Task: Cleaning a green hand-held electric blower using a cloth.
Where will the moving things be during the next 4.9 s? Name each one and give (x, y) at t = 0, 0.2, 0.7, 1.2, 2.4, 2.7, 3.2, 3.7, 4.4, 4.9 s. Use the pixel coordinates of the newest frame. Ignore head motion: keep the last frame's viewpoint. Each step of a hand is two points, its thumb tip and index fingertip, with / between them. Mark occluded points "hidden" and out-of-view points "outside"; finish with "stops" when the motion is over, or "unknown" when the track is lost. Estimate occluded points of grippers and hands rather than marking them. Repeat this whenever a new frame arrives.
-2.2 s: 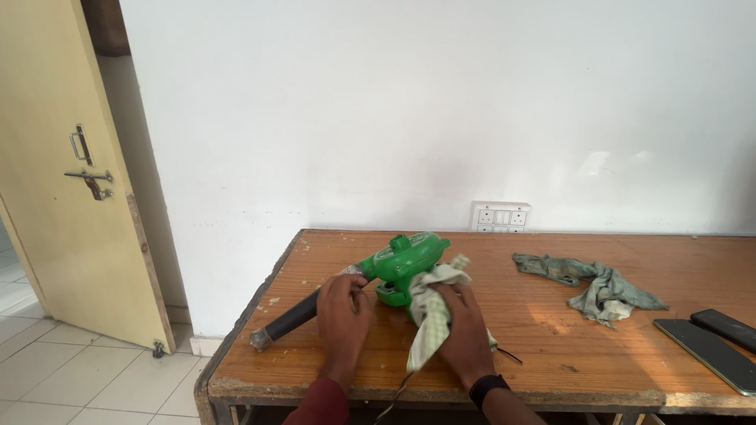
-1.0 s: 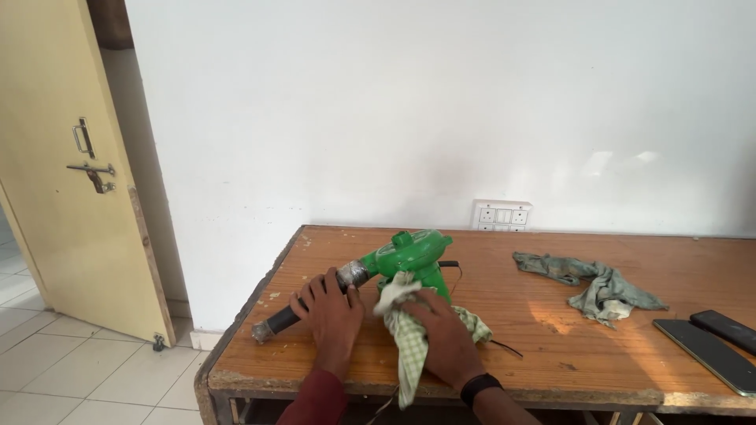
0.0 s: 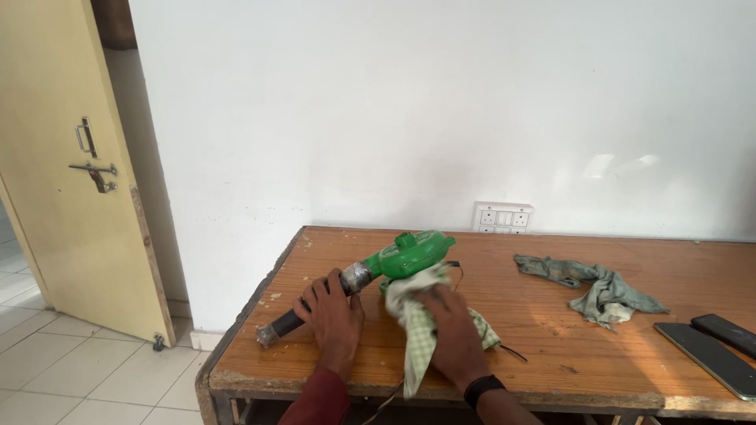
green electric blower with black nozzle: (398, 262) (397, 262) (413, 271) (398, 262) stops
light green checked cloth: (417, 314) (418, 313) (453, 316) (425, 325) (428, 315) (415, 331) (415, 334) (426, 322) (434, 317) (445, 308)
left hand: (355, 298)/(336, 273) (354, 298)/(335, 274) (370, 294)/(349, 268) (365, 299)/(342, 262) (402, 324)/(397, 284) (407, 325)/(400, 289) (404, 327)/(399, 293) (398, 330)/(395, 290) (401, 315)/(393, 287) (411, 308)/(399, 278)
right hand: (418, 329)/(413, 292) (422, 323)/(426, 289) (437, 320)/(446, 300) (422, 331)/(415, 295) (428, 321)/(428, 283) (417, 341)/(411, 296) (422, 343)/(415, 301) (433, 320)/(433, 285) (430, 320)/(433, 285) (442, 308)/(452, 279)

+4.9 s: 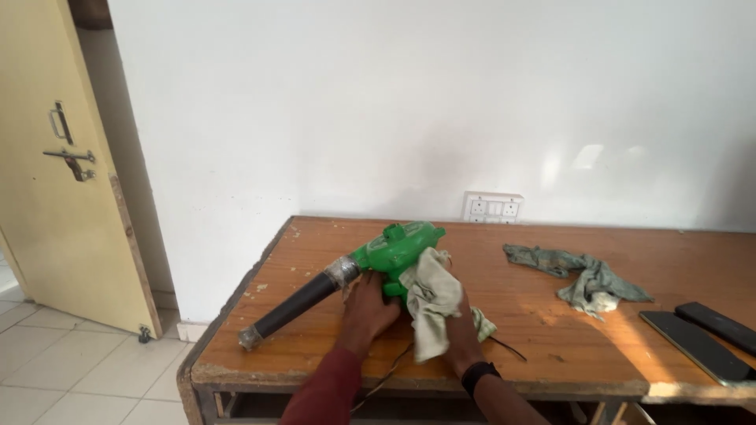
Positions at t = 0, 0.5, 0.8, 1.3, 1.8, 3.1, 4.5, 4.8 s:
light green checked cloth: (432, 297) (454, 299) (453, 299) (500, 290) (384, 266) (425, 289) (413, 300) (395, 285)
left hand: (399, 298)/(386, 268) (396, 308)/(390, 277) (392, 308)/(387, 273) (387, 302)/(381, 275) (398, 277)/(389, 256) (422, 311)/(428, 279) (417, 301)/(411, 277) (392, 278)/(377, 259)
right hand: (429, 297)/(439, 268) (409, 303)/(414, 294) (408, 300)/(429, 274) (480, 258)/(475, 258) (402, 284)/(384, 219) (440, 292)/(435, 285) (407, 314)/(434, 259) (404, 319)/(424, 259)

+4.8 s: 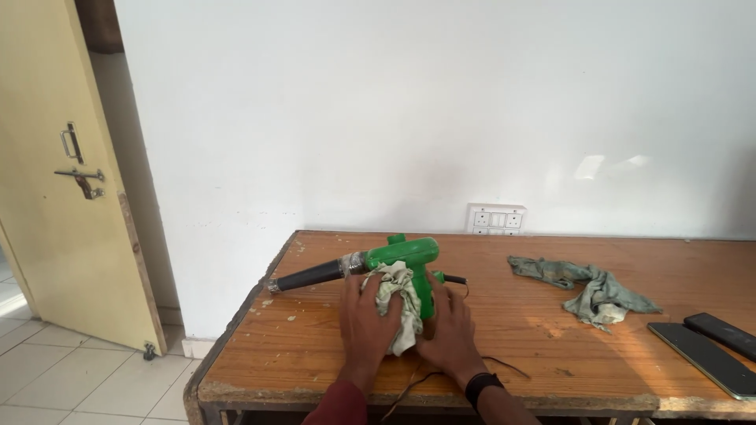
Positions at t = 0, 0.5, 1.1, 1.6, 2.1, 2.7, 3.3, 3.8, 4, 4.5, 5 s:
green electric blower with black nozzle: (395, 255) (392, 258) (395, 260) (405, 271) (413, 279) (407, 277) (406, 276) (398, 277) (400, 278) (396, 278) (390, 277)
light green checked cloth: (399, 300) (425, 291) (430, 302) (470, 283) (464, 296) (467, 291) (474, 300) (454, 284) (457, 284) (452, 294) (444, 299)
left hand: (396, 293)/(381, 274) (419, 301)/(417, 286) (427, 286)/(389, 285) (431, 306)/(399, 277) (436, 320)/(402, 276) (426, 313)/(394, 264) (417, 311)/(389, 270) (406, 304)/(393, 279) (408, 304)/(391, 280) (388, 305)/(386, 278) (362, 291)/(373, 278)
right hand: (408, 334)/(428, 273) (430, 318)/(443, 281) (422, 316)/(435, 285) (463, 296)/(486, 275) (460, 307)/(470, 284) (472, 299)/(480, 278) (496, 302)/(490, 284) (466, 305)/(470, 280) (468, 305)/(473, 278) (466, 306)/(457, 288) (464, 311)/(453, 289)

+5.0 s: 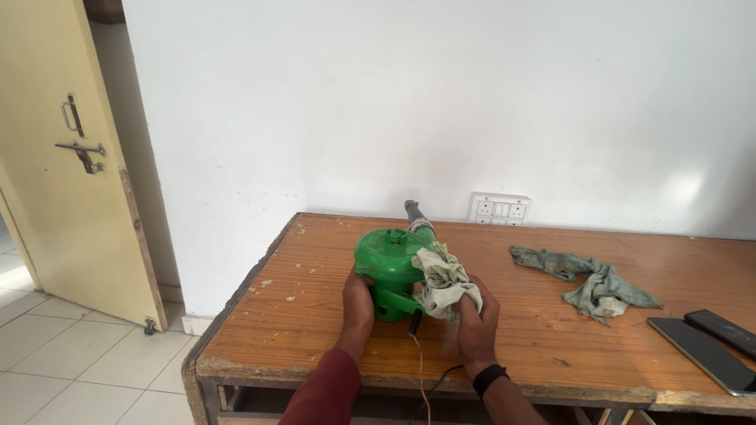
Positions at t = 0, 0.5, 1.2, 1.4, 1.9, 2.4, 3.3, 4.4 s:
green electric blower with black nozzle: (391, 259) (388, 255) (387, 253) (396, 250) (400, 253) (403, 249) (404, 246) (417, 252)
light green checked cloth: (444, 281) (422, 290) (427, 289) (436, 296) (460, 269) (428, 291) (414, 283) (453, 277)
left hand: (363, 272)/(374, 259) (353, 267)/(354, 259) (392, 292)/(368, 271) (373, 282)/(367, 263) (411, 300)/(395, 288) (385, 291)/(379, 280) (413, 312)/(397, 282) (409, 294)/(409, 283)
right hand: (463, 293)/(454, 272) (446, 299)/(435, 281) (447, 293)/(433, 275) (463, 290)/(455, 276) (473, 283)/(472, 266) (455, 290)/(444, 285) (414, 301)/(418, 266) (445, 285)/(455, 261)

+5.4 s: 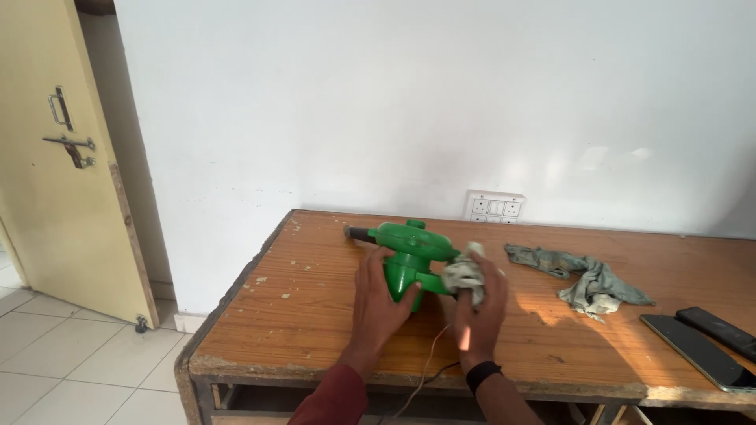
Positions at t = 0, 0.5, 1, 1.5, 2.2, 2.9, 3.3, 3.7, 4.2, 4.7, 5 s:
green electric blower with black nozzle: (409, 248) (401, 245) (421, 251) (417, 252) (405, 256) (410, 256) (407, 259) (402, 257) (418, 244) (429, 249) (433, 254)
light green checked cloth: (465, 275) (434, 272) (462, 278) (461, 277) (422, 304) (468, 284) (460, 282) (458, 283) (413, 287) (415, 292) (411, 259)
left hand: (418, 285)/(391, 249) (420, 297)/(386, 261) (423, 293)/(394, 261) (418, 290)/(400, 271) (414, 302)/(395, 282) (409, 286)/(410, 280) (389, 285)/(372, 251) (374, 288)/(347, 288) (378, 278)/(378, 270) (397, 292)/(391, 269) (410, 309)/(380, 277)
right hand: (468, 279)/(475, 255) (441, 290)/(452, 253) (456, 286)/(480, 262) (469, 285)/(474, 265) (434, 309)/(425, 296) (464, 281)/(483, 268) (459, 283)/(476, 268) (462, 284)/(475, 267) (420, 297)/(425, 266) (419, 292)/(413, 281) (423, 263)/(423, 240)

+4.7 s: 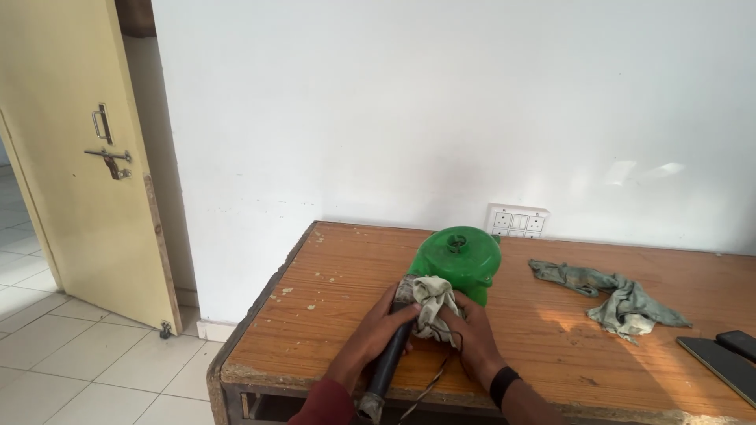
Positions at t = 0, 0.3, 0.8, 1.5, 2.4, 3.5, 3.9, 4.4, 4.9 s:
green electric blower with black nozzle: (449, 263) (453, 268) (448, 284) (445, 274) (442, 266) (449, 264) (455, 268) (460, 262) (459, 260)
light green checked cloth: (433, 306) (431, 272) (426, 252) (496, 256) (491, 310) (459, 312) (472, 315) (455, 312) (468, 309)
left hand: (417, 305)/(409, 282) (429, 322)/(399, 289) (431, 329)/(413, 283) (427, 326)/(408, 284) (416, 308)/(403, 290) (424, 319)/(403, 282) (429, 319)/(424, 301) (434, 323)/(429, 304) (407, 300)/(401, 265)
right hand: (437, 305)/(432, 294) (443, 277)/(444, 254) (442, 251)/(427, 246) (487, 271)/(501, 260) (492, 296)/(491, 286) (448, 321)/(473, 285) (465, 311)/(474, 293) (445, 333)/(451, 297) (463, 330)/(457, 294)

